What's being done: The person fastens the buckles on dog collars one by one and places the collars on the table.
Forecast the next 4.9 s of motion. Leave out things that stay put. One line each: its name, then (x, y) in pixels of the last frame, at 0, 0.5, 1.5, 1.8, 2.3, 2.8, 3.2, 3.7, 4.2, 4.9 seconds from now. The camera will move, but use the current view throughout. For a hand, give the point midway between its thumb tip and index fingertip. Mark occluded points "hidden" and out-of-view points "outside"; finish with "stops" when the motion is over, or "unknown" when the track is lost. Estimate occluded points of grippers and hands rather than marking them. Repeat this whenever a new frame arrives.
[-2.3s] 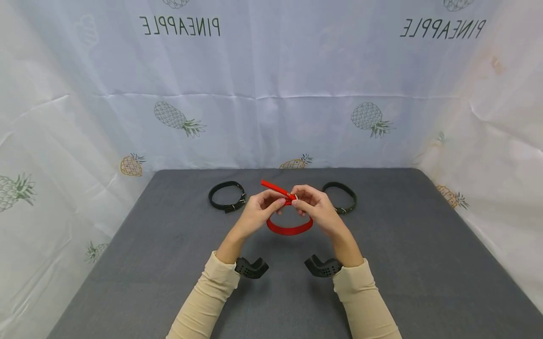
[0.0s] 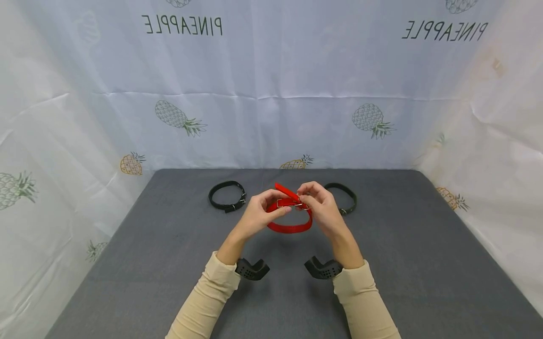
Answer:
right hand: (300, 194) (305, 189) (297, 196) (299, 196) (298, 201) (297, 203) (294, 200) (295, 203) stops

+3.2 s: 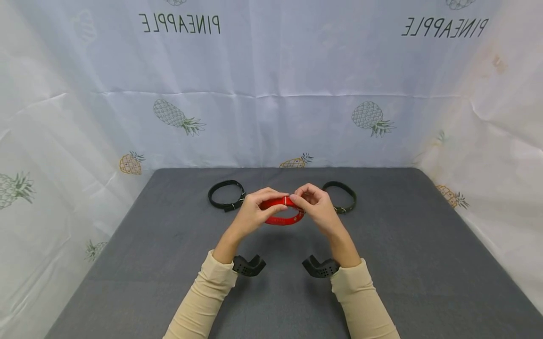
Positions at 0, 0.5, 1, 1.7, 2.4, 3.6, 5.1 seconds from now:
red dog collar: (283, 210) (283, 211) (284, 210) (285, 209) (281, 204) (283, 187) (282, 194)
left hand: (287, 205) (285, 203) (286, 204) (286, 204) (279, 200) (254, 185) (247, 187)
right hand: (293, 200) (294, 202) (294, 204) (293, 205) (291, 205) (281, 197) (279, 201)

